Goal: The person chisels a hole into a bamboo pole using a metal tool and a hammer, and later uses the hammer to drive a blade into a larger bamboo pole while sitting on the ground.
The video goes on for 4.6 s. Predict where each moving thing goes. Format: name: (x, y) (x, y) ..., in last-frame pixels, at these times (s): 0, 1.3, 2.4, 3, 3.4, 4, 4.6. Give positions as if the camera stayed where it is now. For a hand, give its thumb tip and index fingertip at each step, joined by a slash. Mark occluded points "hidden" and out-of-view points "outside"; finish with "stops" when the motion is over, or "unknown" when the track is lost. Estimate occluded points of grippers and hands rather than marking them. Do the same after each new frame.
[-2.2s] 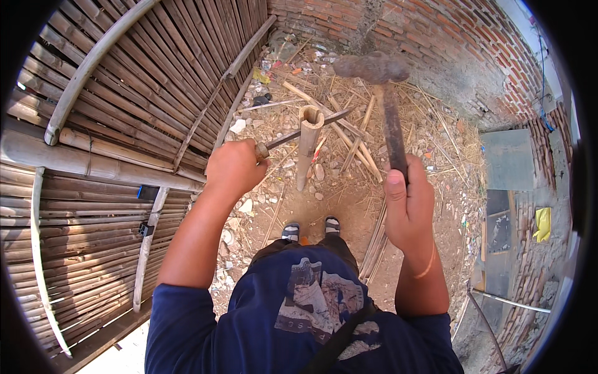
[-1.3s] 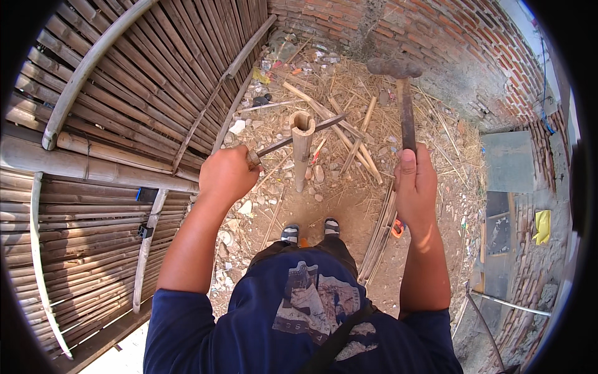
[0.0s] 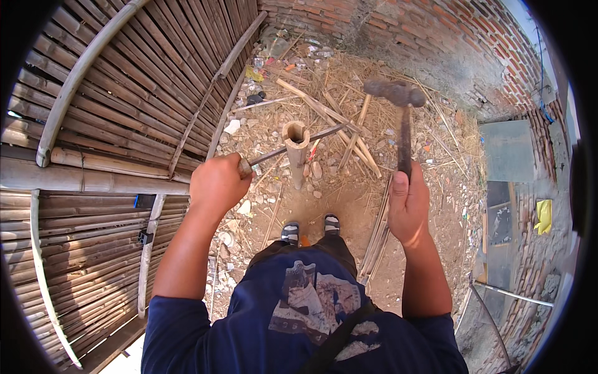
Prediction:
wooden-handled hammer: (405, 129) (344, 156) (343, 141) (316, 145) (309, 166) (367, 113) (314, 162)
wooden-handled machete: (280, 151) (272, 152) (295, 129) (281, 135) (273, 137) (285, 141) (278, 142)
left hand: (251, 176)/(234, 173) (244, 177)/(226, 173) (267, 162)/(250, 155) (254, 164)/(242, 161) (261, 168)/(240, 164) (272, 175)/(249, 169) (268, 165)/(250, 165)
right hand: (386, 174)/(389, 172) (361, 178)/(367, 177) (345, 185)/(350, 176) (334, 183)/(341, 179) (327, 195)/(334, 188) (350, 180)/(357, 173) (326, 185)/(337, 179)

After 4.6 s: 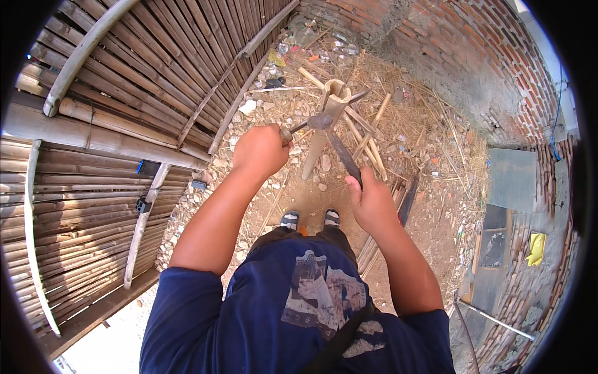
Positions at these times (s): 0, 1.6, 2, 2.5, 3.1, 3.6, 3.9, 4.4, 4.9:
wooden-handled hammer: (341, 150) (334, 150) (360, 137) (433, 100) (390, 117) (411, 111) (378, 132) (379, 128) (376, 124)
wooden-handled machete: (305, 124) (303, 130) (313, 121) (316, 124) (314, 127) (314, 130) (316, 129) (313, 128) (308, 131)
left hand: (291, 146)/(272, 144) (295, 156)/(276, 151) (293, 155)/(274, 151) (291, 155)/(275, 152) (283, 156)/(272, 151) stops
right hand: (350, 174)/(360, 170) (341, 175)/(354, 174) (351, 172)/(362, 170) (413, 138)/(414, 143) (398, 141)/(403, 148) (413, 147)/(409, 152) (387, 156)/(393, 162) (388, 154)/(395, 161) (390, 150)/(395, 160)

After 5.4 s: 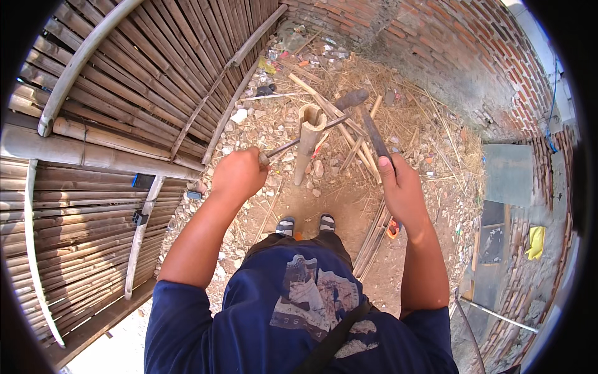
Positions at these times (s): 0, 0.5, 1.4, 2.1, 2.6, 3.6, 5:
wooden-handled hammer: (372, 129) (378, 132) (376, 187) (357, 178) (353, 173) (363, 165) (375, 162)
wooden-handled machete: (293, 143) (278, 133) (241, 145) (271, 172) (284, 168) (285, 157) (298, 154)
thick hollow bamboo pole: (306, 148) (294, 140) (262, 143) (284, 163) (303, 164) (302, 158) (311, 161)
left hand: (266, 168)/(252, 165) (254, 161)/(236, 154) (239, 185)/(228, 186) (257, 209)/(239, 204) (265, 193)/(246, 185) (263, 181)/(245, 176) (270, 178)/(256, 168)
right hand: (382, 159)/(385, 167) (378, 163)/(376, 174) (376, 210)/(374, 219) (362, 209)/(363, 206) (366, 200)/(371, 197) (371, 195)/(377, 196) (381, 191)/(384, 200)

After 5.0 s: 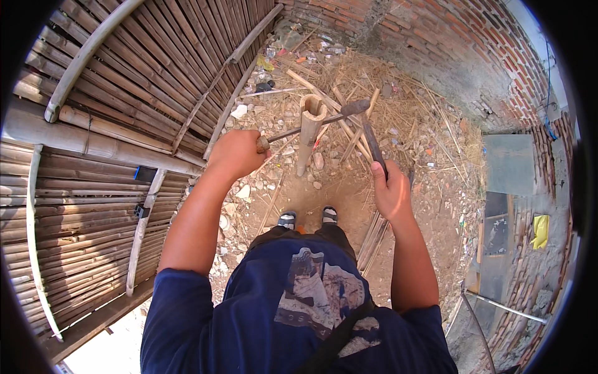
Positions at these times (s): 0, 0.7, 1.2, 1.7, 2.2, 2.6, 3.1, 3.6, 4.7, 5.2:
wooden-handled hammer: (369, 136) (389, 140) (372, 191) (369, 188) (372, 194) (384, 186) (384, 178) (368, 151) (332, 106) (327, 104)
wooden-handled machete: (294, 132) (286, 117) (268, 168) (290, 228) (296, 237) (285, 203) (264, 145) (265, 121) (277, 104) (276, 103)
thick hollow bamboo pole: (307, 138) (300, 127) (280, 165) (301, 208) (308, 215) (302, 193) (285, 142) (286, 127) (293, 111) (291, 110)
left hand: (268, 155)/(254, 147) (261, 142)/(245, 133) (248, 203)/(236, 199) (272, 251)/(257, 248) (275, 258)/(261, 253) (266, 222)/(249, 217) (248, 169)/(228, 159) (249, 147)/(227, 142) (255, 124)/(237, 123) (254, 126)/(235, 124)
right hand: (377, 163)/(382, 174) (387, 167)/(381, 178) (374, 210)/(369, 222) (373, 208)/(367, 220) (376, 213)/(369, 226) (384, 208)/(378, 219) (381, 205)/(377, 209) (371, 183)/(372, 180) (348, 128)/(352, 126) (344, 123)/(350, 121)

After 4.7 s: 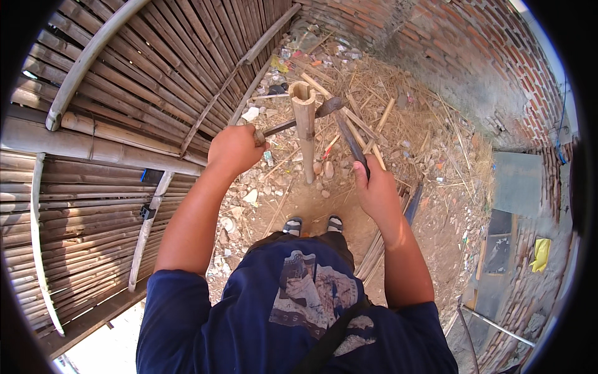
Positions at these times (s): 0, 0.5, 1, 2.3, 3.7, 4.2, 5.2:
wooden-handled hammer: (348, 134) (343, 131) (336, 135) (404, 97) (367, 130) (344, 145) (319, 130)
wooden-handled machete: (290, 124) (288, 124) (289, 129) (287, 127) (269, 128) (280, 105) (295, 113)
thick hollow bamboo pole: (306, 133) (304, 132) (304, 136) (301, 137) (290, 138) (299, 123) (308, 132)
left hand: (265, 146)/(247, 142) (265, 147)/(245, 143) (263, 149)/(247, 145) (262, 151)/(244, 147) (247, 152)/(233, 145) (263, 135)/(247, 130) (280, 139)/(267, 133)
right hand: (363, 161)/(367, 156) (359, 155)/(365, 150) (349, 158)/(356, 157) (382, 148)/(386, 146) (370, 160)/(368, 162) (357, 184)/(355, 179) (331, 156)/(340, 150)

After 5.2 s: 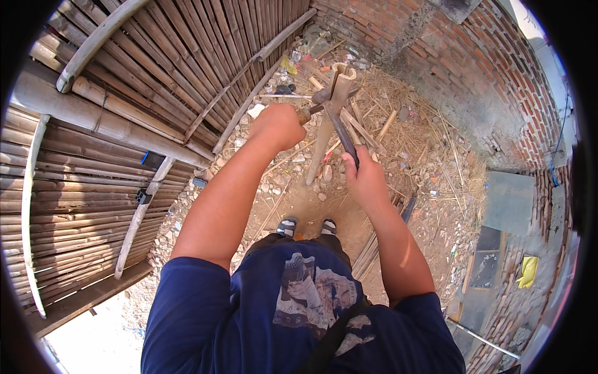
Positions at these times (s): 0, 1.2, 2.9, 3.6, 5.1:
wooden-handled hammer: (339, 126) (387, 98) (337, 138) (372, 101) (369, 112)
wooden-handled machete: (316, 108) (317, 109) (304, 119) (312, 112) (312, 117)
left hand: (299, 131)/(286, 125) (291, 138)/(282, 131) (291, 142)/(280, 137) (290, 145)/(279, 140) (291, 151)/(282, 147)
right hand: (349, 151)/(356, 148) (380, 146)/(385, 139) (344, 167)/(351, 163) (367, 146)/(372, 142) (363, 153)/(372, 142)

